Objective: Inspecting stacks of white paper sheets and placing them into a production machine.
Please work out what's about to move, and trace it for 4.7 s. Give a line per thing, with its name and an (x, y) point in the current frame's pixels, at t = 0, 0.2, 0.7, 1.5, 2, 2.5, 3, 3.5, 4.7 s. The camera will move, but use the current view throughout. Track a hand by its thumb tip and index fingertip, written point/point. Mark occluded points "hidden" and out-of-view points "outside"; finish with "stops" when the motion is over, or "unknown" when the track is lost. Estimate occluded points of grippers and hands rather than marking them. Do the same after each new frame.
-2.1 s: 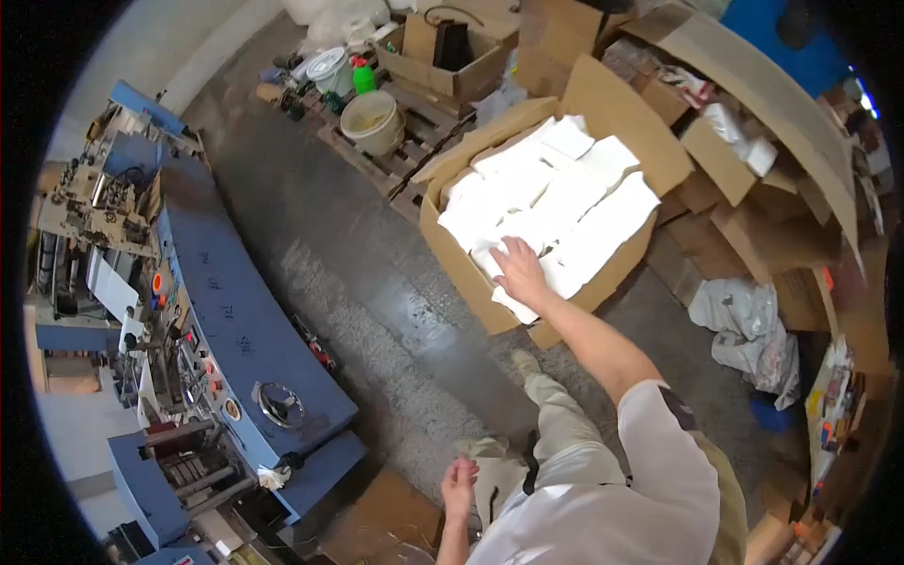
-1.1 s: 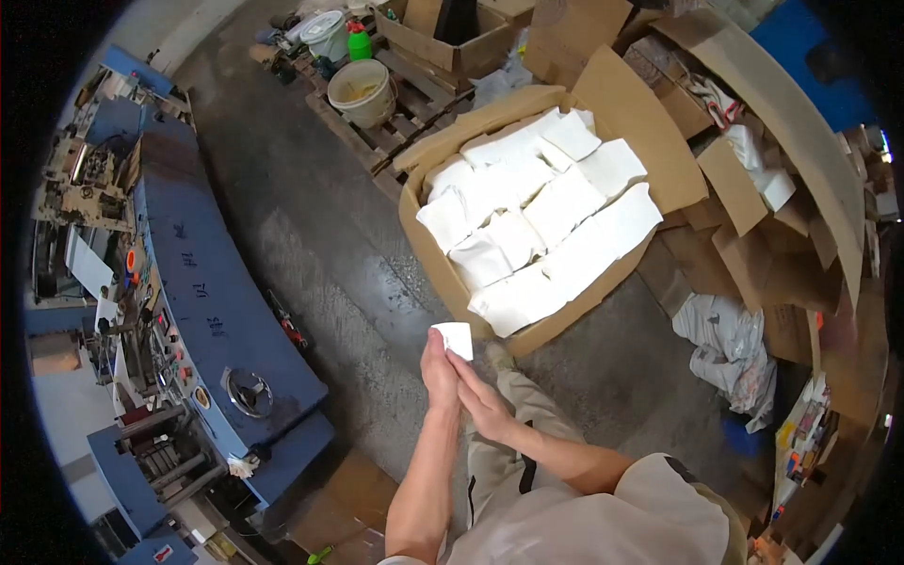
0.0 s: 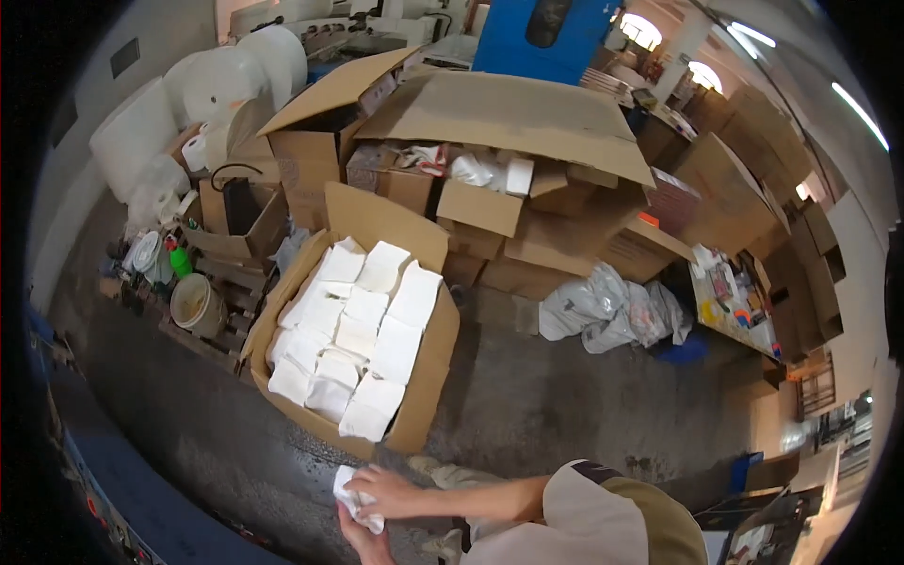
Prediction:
small folded white napkin: (353, 494) (376, 508) outside hidden hidden hidden hidden hidden hidden
small stack of folded white napkins: (328, 397) (328, 397) (328, 397) (328, 397) (343, 382) (355, 412) outside outside hidden
left hand: (340, 499)/(355, 482) (389, 516)/(395, 508) outside outside (398, 536)/(400, 536) (347, 405)/(365, 404) outside outside unknown
right hand: (367, 510)/(356, 494) (393, 529)/(386, 525) outside (378, 425)/(373, 411) (363, 366)/(361, 365) (380, 419)/(381, 418) outside outside unknown

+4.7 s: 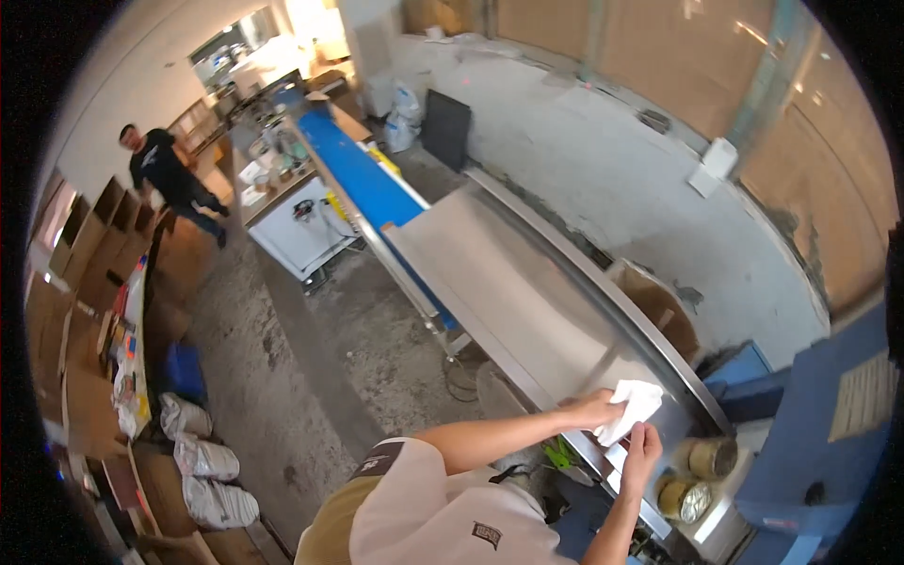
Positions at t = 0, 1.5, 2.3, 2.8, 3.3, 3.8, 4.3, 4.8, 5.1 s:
small stack of folded white napkins: (631, 407) (583, 382) stops
white paper sheet: hidden (665, 437) (653, 461) (663, 490) (658, 497) (656, 493) (639, 495) (634, 486) (652, 487)
white paper sheet: hidden (671, 417) (674, 457) stops
left hand: (632, 405)/(632, 411) (637, 446)/(651, 437) (648, 461)/(666, 419) (652, 468)/(666, 459) (646, 468)/(660, 474) (644, 463)/(662, 473) (642, 456)/(649, 465) (648, 443)/(652, 449) (672, 432)/(687, 426)
right hand: (644, 426)/(635, 431) (663, 464)/(657, 449) (671, 476)/(671, 465) (677, 519)/(680, 505) (667, 526)/(674, 511) (665, 523)/(666, 508) (641, 531)/(644, 517) (641, 528)/(646, 514) (653, 530)/(659, 522)

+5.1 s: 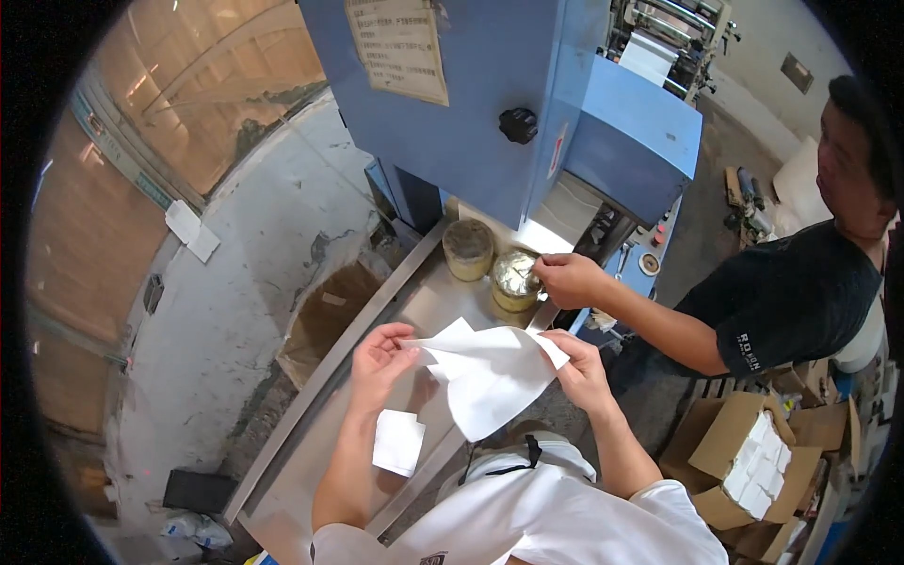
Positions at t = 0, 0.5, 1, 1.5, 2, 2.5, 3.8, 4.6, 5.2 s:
white paper sheet: (490, 374) (480, 359) (476, 361) (472, 382) (443, 326) (488, 277) (492, 261) stops
white paper sheet: (453, 332) (453, 332) (453, 332) (453, 332) (453, 332) (453, 332) (453, 362) (468, 365) (464, 387)
left hand: (424, 353)/(418, 328) (428, 349)/(428, 338) (432, 354)/(437, 327) (410, 353)/(404, 343) (418, 263)/(418, 262) (460, 206)/(452, 206) (410, 372)/(422, 373) (470, 368)/(468, 368) (465, 371)/(463, 366)
right hand: (547, 352)/(537, 344) (536, 333)/(525, 329) (529, 329)/(516, 319) (527, 339)/(514, 335) (508, 328)/(503, 327) (546, 250)/(560, 231) (469, 349)/(461, 347) (492, 371)/(482, 364) (482, 383)/(474, 375)

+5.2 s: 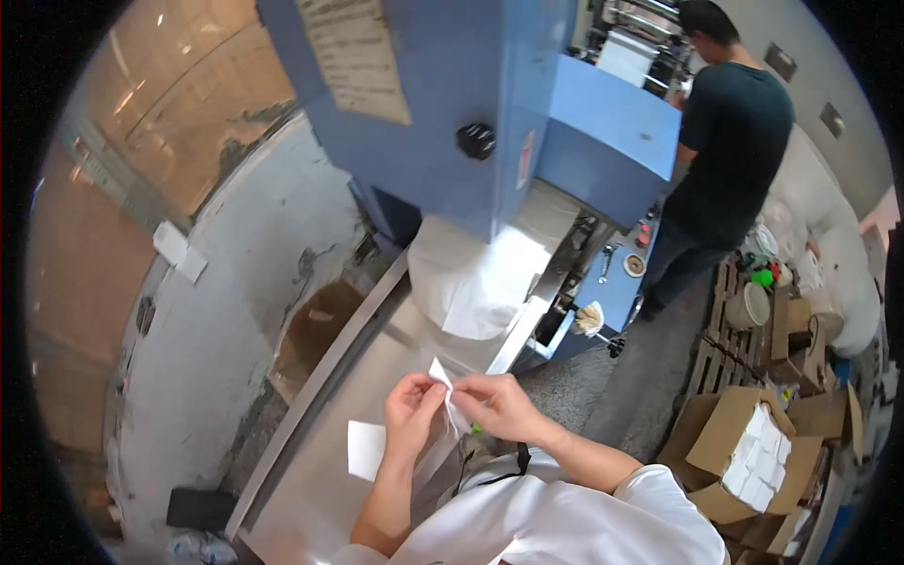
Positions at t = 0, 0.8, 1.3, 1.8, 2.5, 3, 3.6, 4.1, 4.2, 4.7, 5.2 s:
white paper sheet: (445, 403) (481, 420) (453, 407) (456, 369) (447, 315) (442, 329) stops
left hand: (445, 387)/(443, 383) (464, 406)/(457, 394) (441, 384)/(437, 374) (403, 346)/(404, 324) (427, 267)/(419, 239) (439, 210)/(412, 181) (502, 153)/(472, 128) (461, 116)/(483, 186) (471, 126)/(479, 171) (495, 144)/(462, 138) (491, 134)/(462, 134)
right hand: (461, 399)/(454, 391) (474, 394)/(470, 379) (479, 376)/(478, 368) (517, 325)/(516, 322) (507, 319)/(516, 320) (538, 299)/(549, 280) (536, 319)/(544, 301) (536, 322)/(542, 307) (535, 318)/(541, 303) (494, 231)/(514, 199) (488, 233)/(514, 195)

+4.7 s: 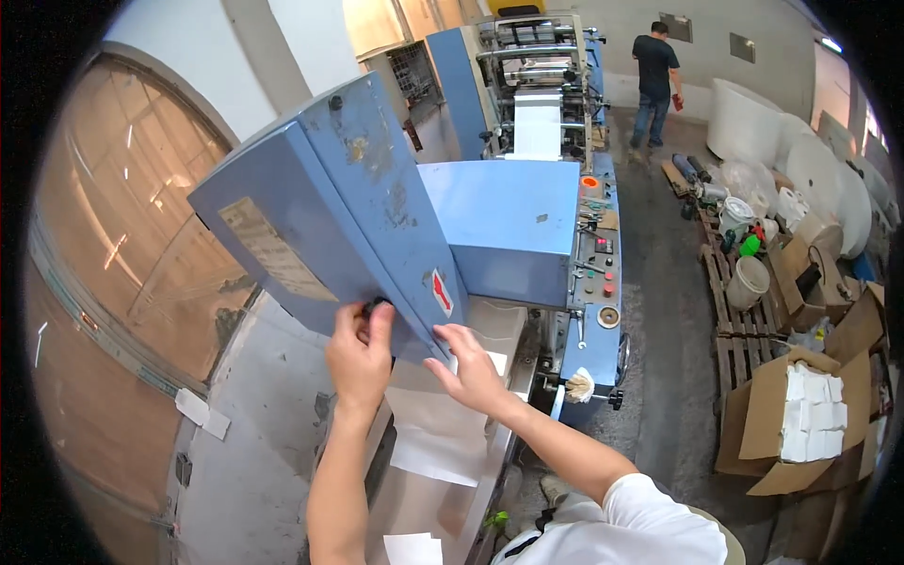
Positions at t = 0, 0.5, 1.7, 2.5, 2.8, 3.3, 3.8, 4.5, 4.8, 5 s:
black star knob: (376, 311) (376, 312) (379, 313) (383, 313) (380, 317) (352, 383) outside stops
blue machine cover door: (299, 247) (299, 247) (299, 247) (299, 247) (296, 257) (286, 280) (198, 375) (216, 381) stops
stained white cloth with zigzag edge: hidden hidden hidden hidden hidden (415, 323) (415, 323) (415, 323) (425, 307) (433, 303)
left hand: (394, 310)/(375, 308) (386, 307)/(373, 306) (396, 302)/(377, 303) (375, 300)/(395, 314) (359, 300)/(397, 324) (350, 389)/(358, 384) outside (396, 450)/(382, 436) (427, 321)/(420, 313) (436, 317)/(430, 310)
right hand: (436, 364)/(444, 331) (433, 367)/(442, 329) (429, 377)/(440, 338) (430, 378)/(440, 338) (428, 379)/(438, 341) (415, 390)/(420, 371) (313, 491)/(305, 466) (475, 452)/(470, 460) (531, 445)/(523, 452) (532, 442)/(523, 448)

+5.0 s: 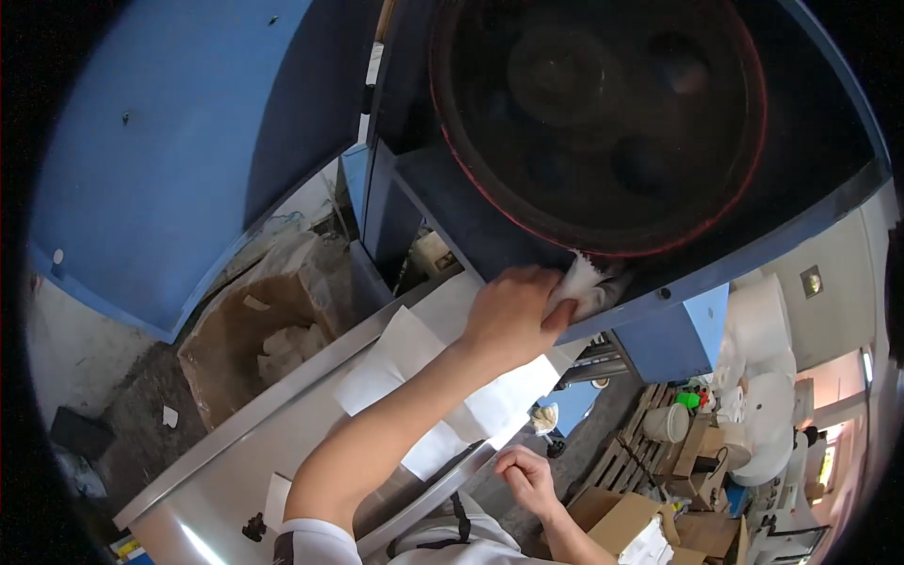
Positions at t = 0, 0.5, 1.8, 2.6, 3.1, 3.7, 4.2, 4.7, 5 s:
stained white cloth with zigzag edge: (581, 285) (589, 278) (353, 389) (342, 416) (313, 399) (344, 470) (342, 475) (338, 449) (270, 394)
folded white paper pad: hidden hidden hidden hidden hidden (356, 409) (378, 403) (399, 395) (483, 393)
left hand: (571, 303)/(560, 283) (580, 293)/(566, 278) (315, 393)/(334, 375) (300, 415)/(318, 381) (294, 412)/(289, 375) (291, 417)/(335, 375) (266, 402)/(361, 387) (320, 395)/(353, 389) (258, 389)/(280, 358)
right hand: (513, 470)/(503, 472) (490, 482)/(477, 482) (390, 445)/(387, 393) (390, 486)/(401, 437) (404, 490)/(412, 481) (382, 451)/(393, 419) (406, 430)/(420, 405) (425, 419)/(432, 394) (496, 412)/(501, 394)

